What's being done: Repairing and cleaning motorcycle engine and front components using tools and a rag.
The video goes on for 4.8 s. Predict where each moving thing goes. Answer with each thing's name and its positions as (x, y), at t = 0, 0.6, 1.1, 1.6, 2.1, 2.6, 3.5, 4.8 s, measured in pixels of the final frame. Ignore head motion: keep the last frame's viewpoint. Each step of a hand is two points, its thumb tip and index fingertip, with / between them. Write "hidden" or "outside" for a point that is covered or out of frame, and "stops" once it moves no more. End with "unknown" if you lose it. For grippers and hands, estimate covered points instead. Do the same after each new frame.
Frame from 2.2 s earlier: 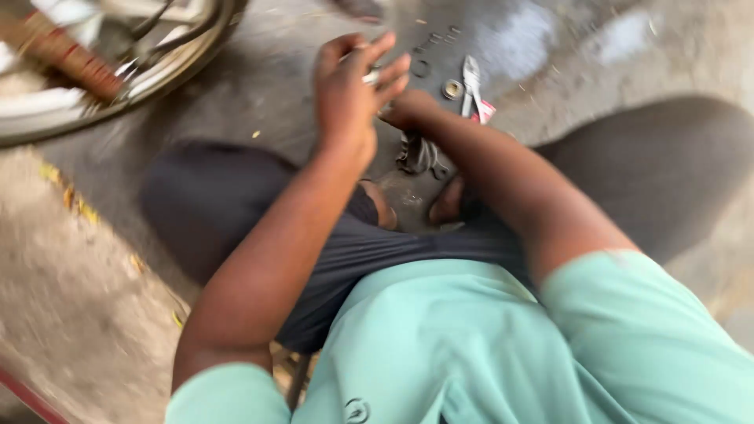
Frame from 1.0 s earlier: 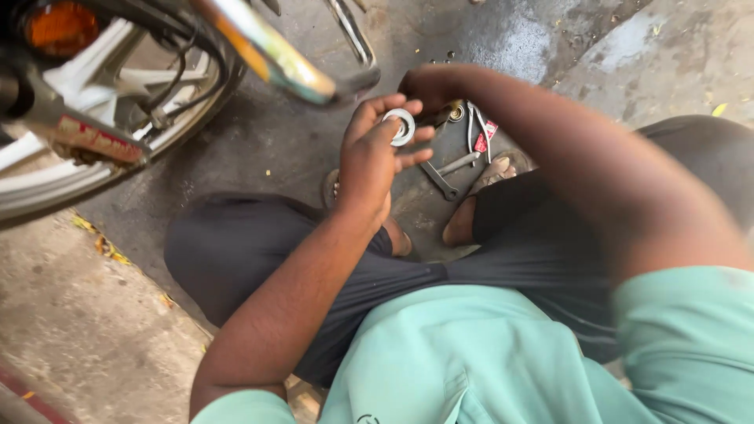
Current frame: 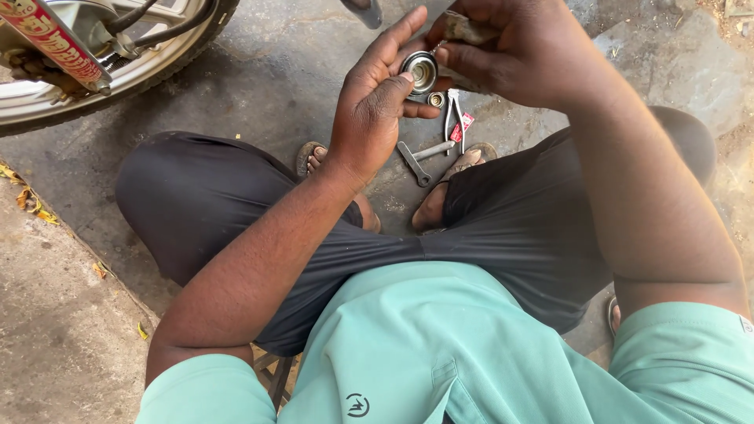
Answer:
round silver metal cap: (419, 73) (441, 92) (435, 77) (424, 54) (421, 52) (423, 55) (423, 43) (418, 47)
dirty brown rag: (467, 47) (477, 87) (469, 80) (458, 82) (460, 82) (456, 85) stops
black rubber O-ring: (419, 69) (443, 90) (435, 74) (425, 51) (421, 51) (424, 52) (424, 40) (418, 44)
left hand: (404, 79)/(414, 11) (424, 85)/(430, 8) (412, 67)/(410, 2) (404, 63)/(397, 12) (404, 68)/(394, 10) (413, 73)/(414, 23) (409, 65)/(409, 41) (398, 52)/(402, 43)
right hand: (439, 53)/(436, 33) (465, 82)/(460, 58) (460, 73)/(456, 48) (449, 47)/(452, 24) (442, 44)/(446, 24) (448, 50)/(447, 23) (446, 52)/(439, 21) (449, 48)/(430, 27)

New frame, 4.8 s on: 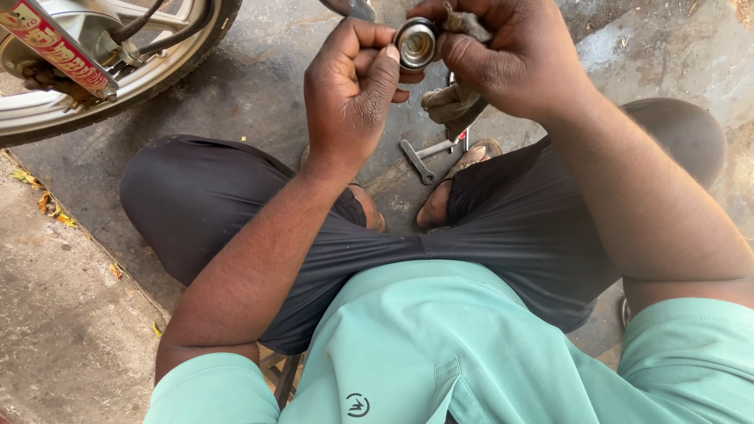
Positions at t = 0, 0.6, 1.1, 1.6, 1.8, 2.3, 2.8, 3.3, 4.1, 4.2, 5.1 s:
round silver metal cap: (415, 45) (425, 58) (422, 45) (405, 96) (371, 101) stops
dirty brown rag: (457, 85) (461, 91) (459, 90) (481, 95) (611, 73) (616, 94) (624, 99) outside outside outside outside
black rubber O-ring: (415, 42) (424, 55) (417, 44) hidden hidden hidden hidden hidden hidden hidden hidden
left hand: (396, 50)/(399, 42) (404, 53)/(407, 46) (393, 45)/(400, 44) (403, 89)/(393, 90) (366, 99)/(360, 97) (392, 97)/(386, 86) (446, 108)/(440, 100) outside outside/(458, 1) (467, 9)/(459, 13) outside
right hand: (447, 45)/(426, 24) (455, 51)/(436, 36) (442, 41)/(427, 24) (461, 56)/(463, 38) (544, 61)/(551, 52) (615, 73)/(616, 75) (636, 76)/(647, 58) outside outside outside outside

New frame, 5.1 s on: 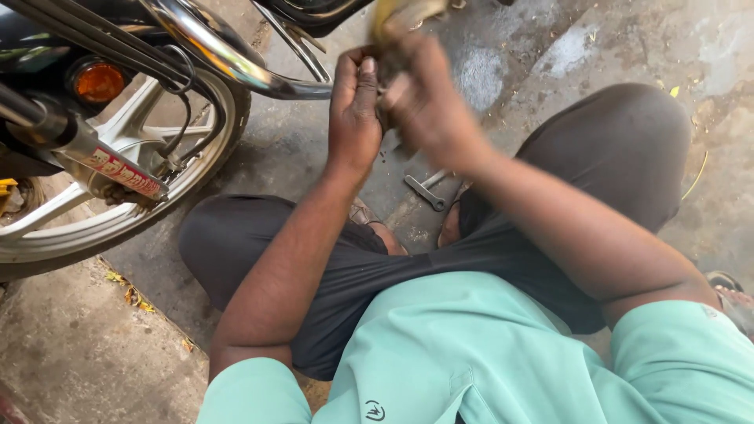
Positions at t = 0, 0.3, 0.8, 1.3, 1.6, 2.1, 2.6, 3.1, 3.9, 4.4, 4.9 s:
dirty brown rag: (403, 24) (388, 57) (382, 53) (382, 42) (434, 80) (410, 90) (374, 48) (382, 42) (429, 75) (408, 73) (397, 59)
small brass-tinted metal ring: hidden hidden hidden (374, 73) (418, 104) (396, 91) hidden hidden (422, 97) hidden hidden
left hand: (373, 66)/(388, 59) (401, 82)/(415, 85) (384, 66)/(399, 55) (383, 70)/(390, 72) (412, 84)/(415, 94) (407, 81)/(416, 64) (398, 70)/(416, 53) (384, 60)/(398, 74) (414, 74)/(420, 85) (398, 81)/(404, 87) (387, 67)/(398, 69)
right hand: (400, 67)/(404, 38) (416, 46)/(412, 29) (401, 69)/(401, 43) (401, 70)/(394, 46) (431, 31)/(426, 44) (419, 42)/(424, 46) (411, 60)/(414, 36) (391, 72)/(396, 44) (419, 28)/(409, 40) (405, 51)/(408, 54) (400, 56)/(399, 46)

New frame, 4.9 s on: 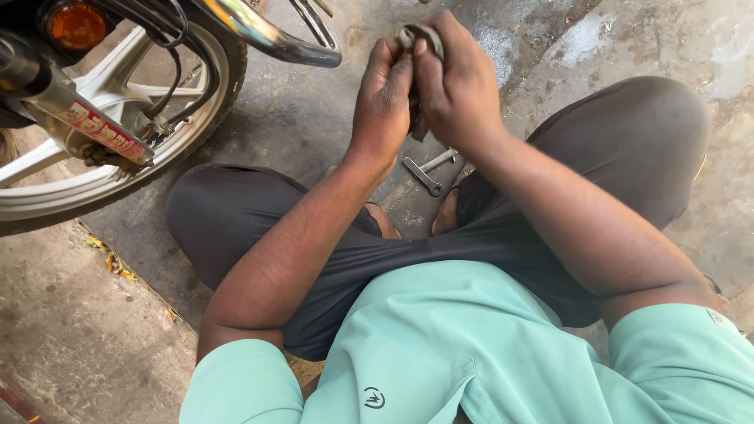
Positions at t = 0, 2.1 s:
dirty brown rag: (419, 47) (368, 13)
left hand: (406, 55)/(416, 58) (413, 165)/(413, 159)
right hand: (423, 44)/(423, 33) outside

